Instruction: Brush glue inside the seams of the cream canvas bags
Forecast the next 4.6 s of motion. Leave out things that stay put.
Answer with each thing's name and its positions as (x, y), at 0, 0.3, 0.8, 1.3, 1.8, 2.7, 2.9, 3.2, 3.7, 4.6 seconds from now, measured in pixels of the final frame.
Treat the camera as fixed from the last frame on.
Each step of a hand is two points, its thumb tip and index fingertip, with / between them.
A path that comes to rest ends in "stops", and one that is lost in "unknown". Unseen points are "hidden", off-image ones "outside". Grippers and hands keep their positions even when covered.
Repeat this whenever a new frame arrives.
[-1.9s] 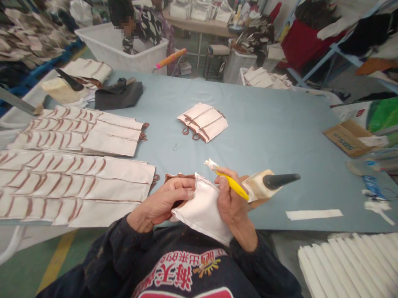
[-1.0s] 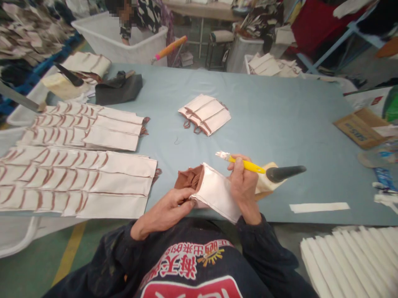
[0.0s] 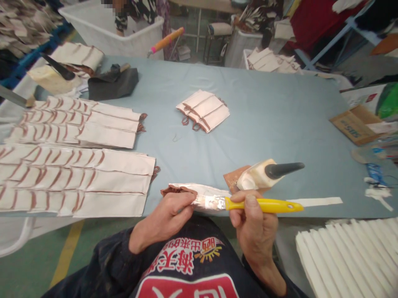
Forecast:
yellow-handled glue brush: (248, 204) (247, 213) (250, 203) (271, 226) (290, 236) (275, 242) (296, 248) (276, 242) (317, 252) (285, 228)
cream canvas bag with brown lining: (196, 197) (198, 198) (199, 197) (217, 213) (223, 224) (223, 215) (228, 211) (219, 202) (215, 193) (214, 195)
left hand: (190, 204)/(189, 216) (190, 204)/(190, 217) (198, 207)/(199, 215) (212, 216)/(203, 217) (219, 221)/(220, 218) (220, 214)/(223, 206) (219, 213)/(222, 206) (216, 207)/(221, 200) (205, 217)/(211, 232) (211, 219)/(223, 224)
right hand: (249, 192)/(232, 202) (246, 201)/(229, 210) (254, 189)/(237, 200) (256, 220)/(240, 214) (282, 231)/(256, 223) (269, 240)/(252, 225) (280, 246)/(263, 227) (263, 236)/(246, 227) (315, 245)/(282, 241) (274, 217)/(258, 225)

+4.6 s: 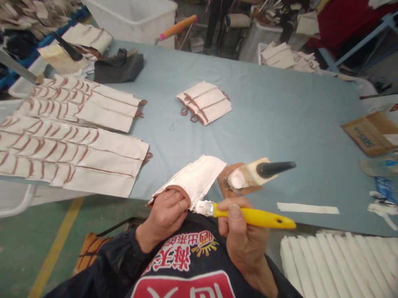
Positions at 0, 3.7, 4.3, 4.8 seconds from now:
yellow-handled glue brush: (244, 215) hidden hidden (249, 133)
cream canvas bag with brown lining: (192, 181) (116, 159) stops
cream canvas bag with brown lining: (205, 102) (209, 93) (216, 87) (215, 145)
left hand: (182, 203)/(193, 209) (200, 95)/(200, 99) (208, 96)/(209, 89) (181, 158)/(190, 161)

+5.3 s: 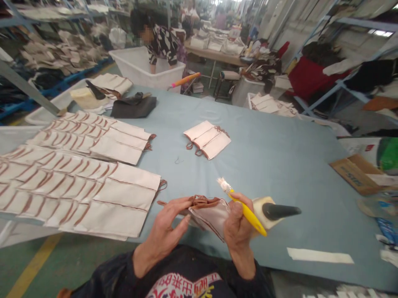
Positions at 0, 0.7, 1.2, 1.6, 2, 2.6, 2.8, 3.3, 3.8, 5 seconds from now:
yellow-handled glue brush: (243, 207) (234, 211) (223, 211) (243, 213) (250, 232) (254, 244) (244, 235) (251, 245) (256, 256) (243, 226)
cream canvas bag with brown lining: (209, 217) (192, 224) (194, 220) (197, 222) (203, 229) (202, 228) (200, 224) (202, 213) (203, 214) (199, 222)
left hand: (185, 214)/(192, 203) (192, 240)/(192, 250) (190, 230)/(193, 227) (193, 220)/(185, 228) (200, 217)/(196, 223) (200, 216)/(194, 224) (200, 218)/(198, 224) (192, 224)/(191, 241) (193, 225)/(193, 242) (191, 233)/(194, 252)
right hand: (237, 203)/(231, 196) (232, 209)/(226, 202) (218, 208)/(213, 201) (241, 210)/(227, 203) (243, 223)/(226, 221) (232, 230)/(219, 225) (234, 229)/(221, 224) (244, 234)/(227, 236) (245, 242)/(228, 242) (253, 219)/(235, 223)

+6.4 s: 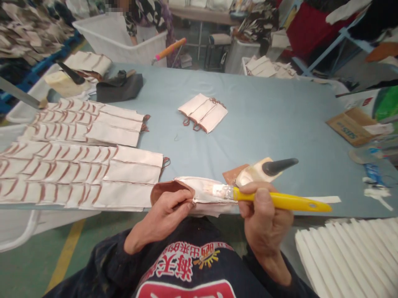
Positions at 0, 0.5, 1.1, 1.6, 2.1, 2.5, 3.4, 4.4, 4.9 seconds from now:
yellow-handled glue brush: (264, 198) (253, 217) (260, 205) (268, 193) (287, 200) (258, 192) (254, 159) (275, 203) (262, 199)
cream canvas bag with brown lining: (194, 194) (200, 189) (205, 185) (216, 198) (222, 197) (219, 197) (217, 180) (209, 184) (213, 183)
left hand: (191, 202)/(190, 214) (195, 202)/(199, 210) (199, 197)/(206, 202) (211, 189)/(207, 194) (216, 188)/(209, 193) (218, 186)/(214, 190) (201, 190)/(203, 191) (199, 199)/(200, 207) (205, 197)/(202, 205)
right hand: (260, 185)/(240, 191) (243, 209)/(228, 209) (250, 200)/(233, 203) (268, 187)/(247, 192) (268, 192)/(249, 190) (252, 186)/(238, 185) (251, 154)/(241, 155) (260, 197)/(242, 198) unknown

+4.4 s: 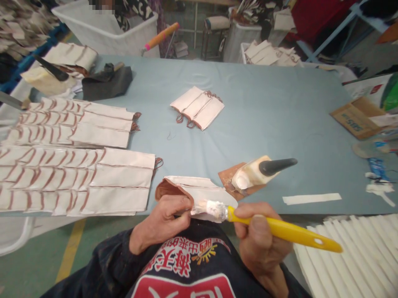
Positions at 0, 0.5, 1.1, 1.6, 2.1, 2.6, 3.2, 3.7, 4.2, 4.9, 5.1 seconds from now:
yellow-handled glue brush: (264, 224) (250, 220) (234, 214) (252, 205) (272, 206) (227, 190) (227, 205) (246, 206) (267, 240) (278, 229) (276, 235)
cream canvas bag with brown lining: (196, 195) (201, 193) (195, 195) (206, 217) (210, 218) (207, 217) (206, 223) (201, 223) (204, 231) stops
left hand: (185, 212)/(185, 221) (190, 209)/(186, 219) (191, 210)/(179, 222) (196, 199)/(198, 205) (202, 200)/(194, 207) (202, 200)/(200, 196) (198, 195)/(200, 199) (203, 208)/(196, 214) (201, 211)/(196, 220) (205, 205)/(202, 198) (209, 208)/(205, 200)

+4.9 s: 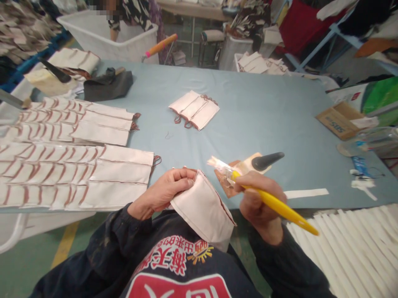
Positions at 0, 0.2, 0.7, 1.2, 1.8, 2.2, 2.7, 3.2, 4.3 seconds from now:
yellow-handled glue brush: (260, 193) (259, 199) (241, 194) (237, 174) (240, 165) (240, 169) (258, 212) (244, 171) (253, 171)
cream canvas bag with brown lining: (203, 209) (201, 207) (203, 208) (206, 206) (209, 189) (212, 193) (207, 191) (207, 187) (207, 175)
left hand: (201, 184)/(198, 183) (204, 186)/(201, 184) (202, 186)/(202, 183) (202, 186)/(202, 183) (192, 174)/(191, 187) (199, 198)/(199, 205) (201, 198)/(207, 196) (201, 189)/(207, 191) (206, 177)/(214, 175)
right hand: (246, 193)/(233, 187) (246, 192)/(232, 190) (232, 196)/(221, 193) (231, 173)/(224, 166) (236, 161)/(227, 163) (239, 165)/(230, 165) (237, 204)/(229, 210) (249, 161)/(233, 174) (248, 167)/(235, 173)

